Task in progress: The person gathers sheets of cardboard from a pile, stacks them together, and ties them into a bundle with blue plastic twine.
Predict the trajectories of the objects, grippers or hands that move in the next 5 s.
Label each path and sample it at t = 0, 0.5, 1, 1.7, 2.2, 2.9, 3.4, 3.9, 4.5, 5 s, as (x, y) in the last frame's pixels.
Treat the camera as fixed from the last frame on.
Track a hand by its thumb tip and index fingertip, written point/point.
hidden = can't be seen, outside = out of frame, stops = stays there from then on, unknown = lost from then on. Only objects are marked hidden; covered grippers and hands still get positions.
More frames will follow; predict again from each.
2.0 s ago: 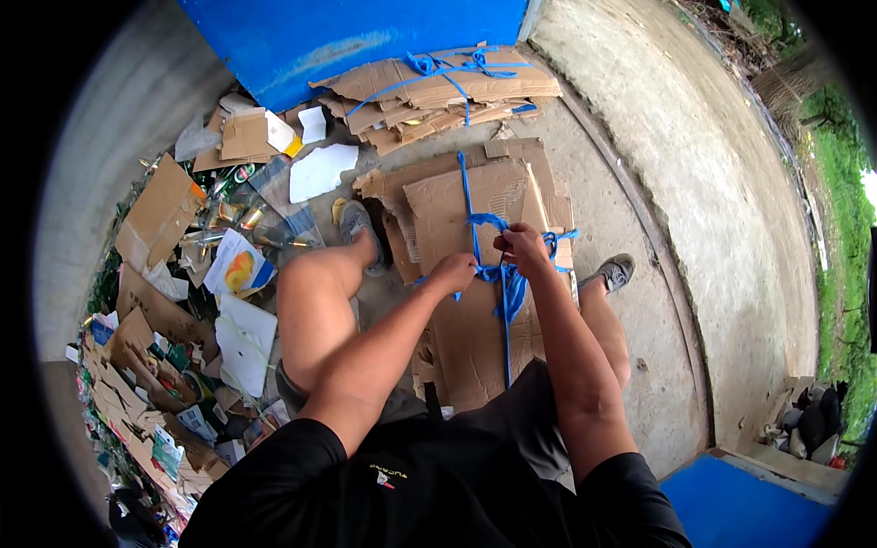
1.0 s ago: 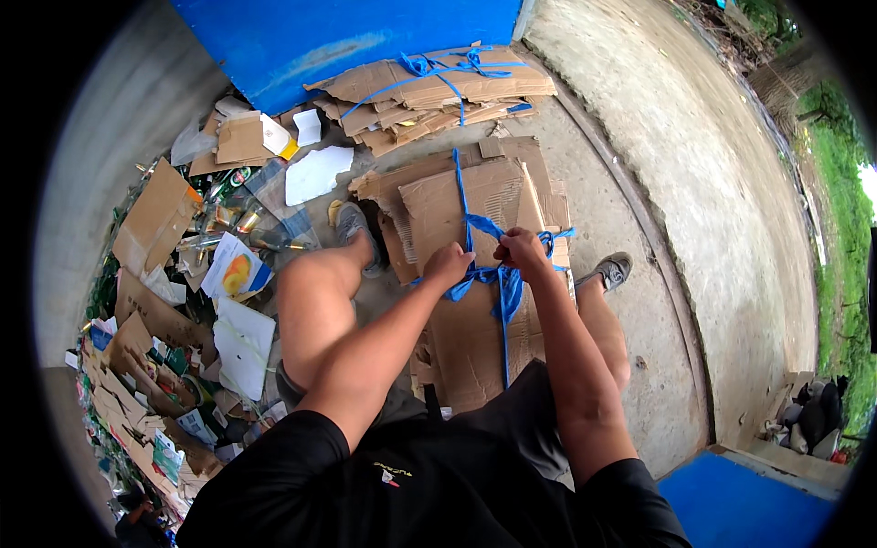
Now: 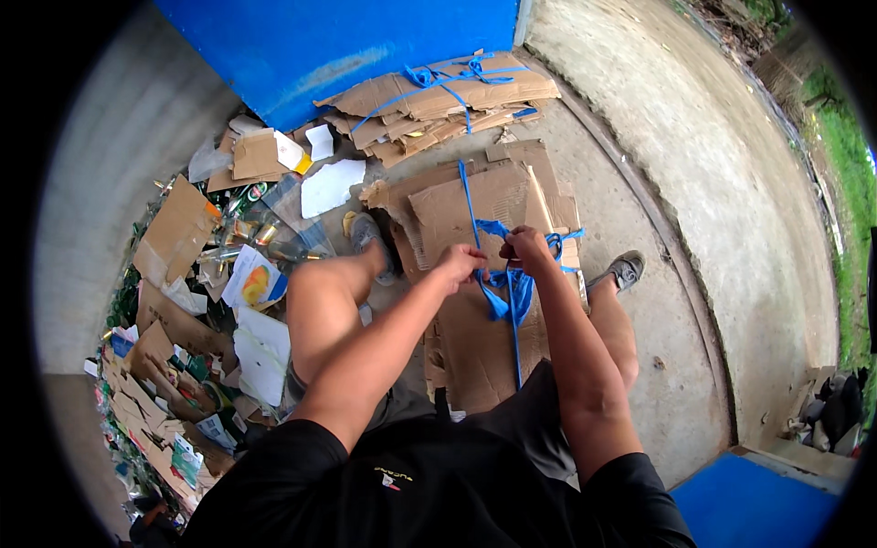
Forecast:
blue plastic twine: (507, 277) (508, 280) (511, 279) (508, 278) (508, 278) (504, 277) (512, 256) (500, 295) (503, 287) (506, 286)
left hand: (485, 259)/(484, 256) (479, 280)/(481, 274) (485, 273)/(483, 272) (484, 266)/(484, 262) (482, 278)/(482, 272) (485, 247)/(488, 248) (490, 212)/(494, 210) (483, 266)/(488, 264) (487, 248)/(493, 245) (486, 218)/(491, 214)
right hand: (506, 235)/(505, 238) (503, 237)/(503, 240) (504, 236)/(504, 240) (505, 237)/(504, 242) (509, 236)/(508, 240) (512, 238)/(511, 241) (518, 256)/(516, 263) (505, 303)/(516, 307) (511, 303)/(514, 305) (506, 296)/(510, 304)

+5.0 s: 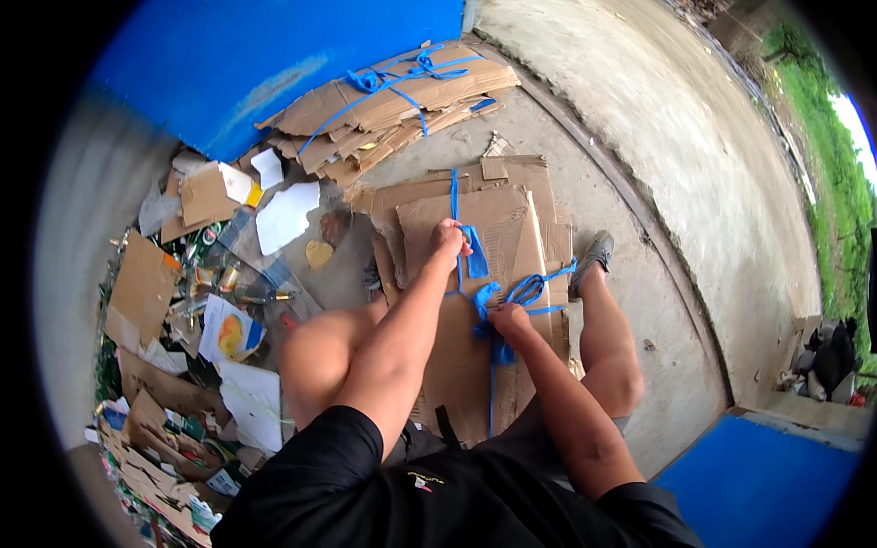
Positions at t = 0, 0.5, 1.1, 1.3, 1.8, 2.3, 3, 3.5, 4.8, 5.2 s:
blue plastic twine: (486, 300) (494, 315) (495, 287) (496, 289) (499, 283) (498, 292) (495, 281) (494, 284) (487, 282) (486, 286)
left hand: (454, 231)/(459, 225) (448, 228)/(455, 225) (486, 237)/(489, 233) (495, 239)/(507, 239) (490, 232)/(495, 230) (504, 267)/(507, 267) (492, 247)/(495, 245) (507, 255)/(511, 251) (466, 274)/(467, 273) (467, 278)/(472, 271)
right hand: (488, 311)/(493, 317) (502, 323)/(502, 335) (480, 252)/(479, 261) (483, 241)/(483, 248) (503, 226)/(498, 236) (501, 231)/(497, 241) (488, 276)/(484, 275) (482, 269)/(488, 266) (476, 267)/(474, 275) (479, 276)/(485, 273)

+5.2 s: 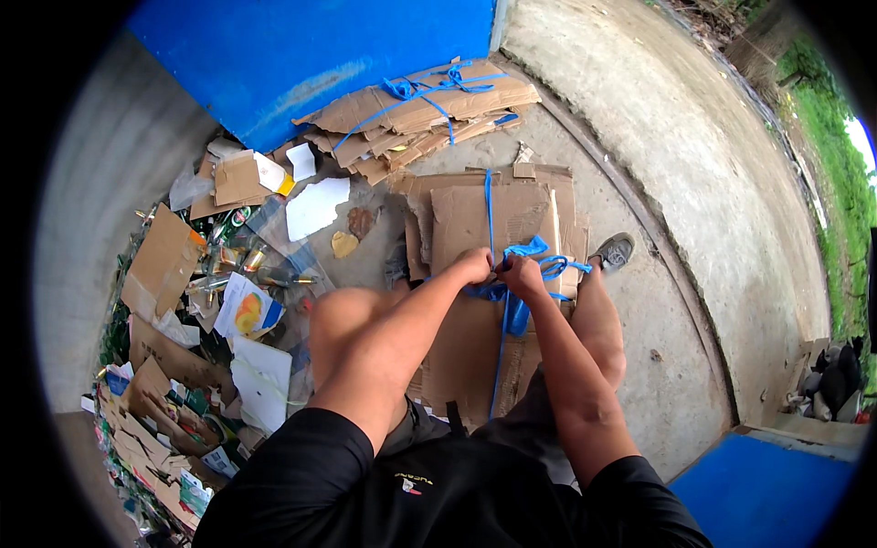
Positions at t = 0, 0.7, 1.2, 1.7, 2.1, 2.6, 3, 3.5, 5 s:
left hand: (486, 273)/(491, 267) (499, 268)/(495, 268) (496, 264)/(494, 263) (493, 265)/(492, 266) (482, 268)/(482, 271) (484, 267)/(485, 271) (494, 264)/(492, 267) (504, 269)/(509, 265) (506, 262)/(507, 254)
right hand: (498, 270)/(503, 269) (506, 269)/(511, 267) (504, 270)/(509, 269) (518, 244)/(513, 245) (520, 286)/(518, 293) (522, 293)/(521, 302) (528, 248)/(522, 253) (525, 235)/(518, 238) (496, 269)/(495, 269)

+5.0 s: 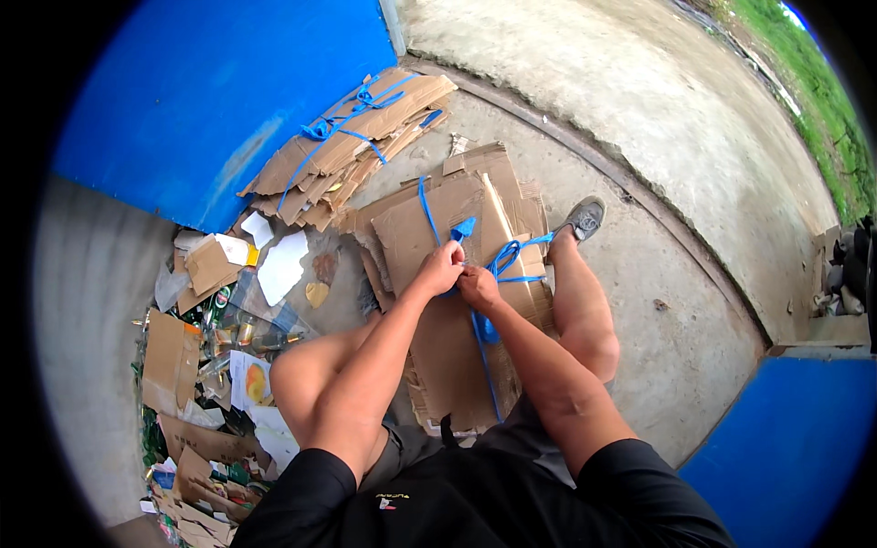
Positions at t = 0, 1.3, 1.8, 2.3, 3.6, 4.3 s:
left hand: (459, 266)/(458, 258) (458, 273)/(461, 270) (461, 272)/(462, 270) (449, 278)/(445, 275) (447, 296)/(456, 287) (467, 286)/(469, 282)
right hand: (452, 275)/(454, 274) (465, 270)/(466, 268) (468, 273)/(472, 270) (471, 286)/(475, 280) (568, 262)/(565, 254) (590, 249)/(586, 245)

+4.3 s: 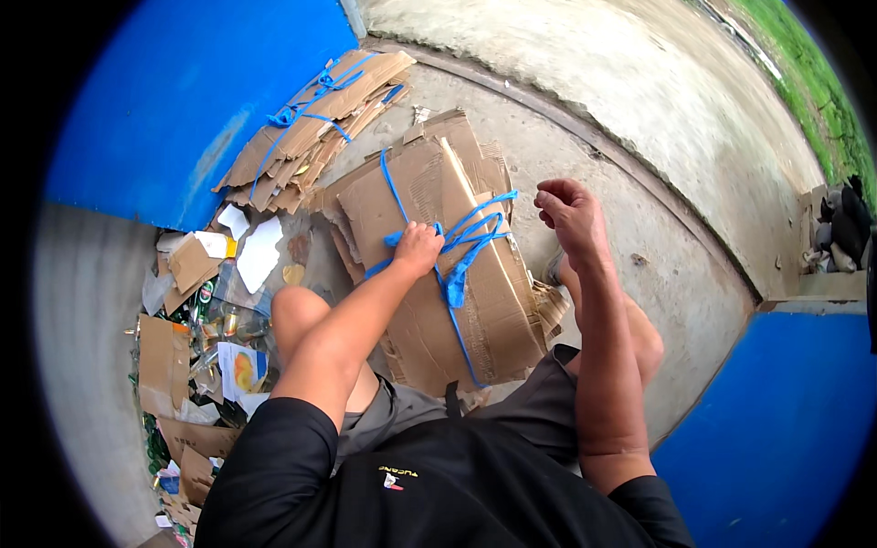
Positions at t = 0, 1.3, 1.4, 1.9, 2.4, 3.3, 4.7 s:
large bundle of flattened cardboard: (441, 255) (333, 221) (319, 222) (288, 224) (348, 210) (396, 244) (391, 235)
blue plastic twine: (441, 244) (281, 171) (263, 178) (257, 174) (290, 171) (369, 196) (348, 220)
left hand: (432, 249)/(435, 245) (279, 181)/(266, 191) (262, 189)/(250, 202) (260, 182)/(254, 187) (301, 183)/(296, 187) (368, 197)/(371, 195) (387, 254)/(404, 219)
right hand: (541, 193)/(539, 191) (575, 216)/(579, 206) (566, 225)/(568, 216) (454, 338)/(457, 329) (407, 282)/(395, 278) (407, 261)/(400, 264) (569, 244)/(598, 227)

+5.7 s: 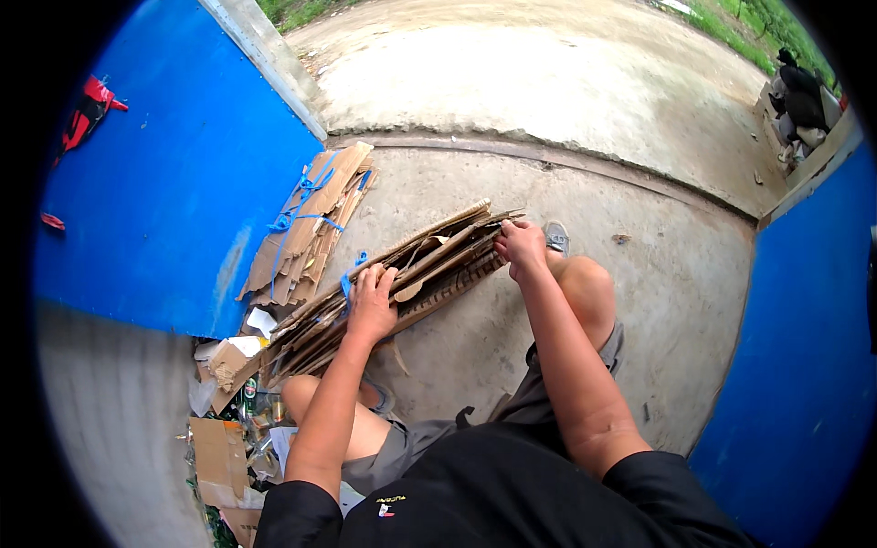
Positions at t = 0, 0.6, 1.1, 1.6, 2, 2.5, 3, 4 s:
blue plastic twine: (349, 281) (352, 277) (351, 277) (351, 276) (352, 278) (354, 276) (354, 266) (360, 262)
left hand: (389, 302)/(395, 271) (392, 297)/(400, 271) (391, 293)/(398, 264) (418, 291)/(399, 260) (422, 289)/(402, 266) (425, 292)/(405, 269) (389, 287)/(381, 262) (382, 272)/(380, 267)
right hand: (504, 217)/(501, 226) (502, 232)/(510, 221) (497, 218)/(502, 226) (496, 216)/(502, 217) (506, 226)/(509, 222) (515, 230)/(517, 226) (503, 233)/(506, 238) (513, 232)/(520, 230)

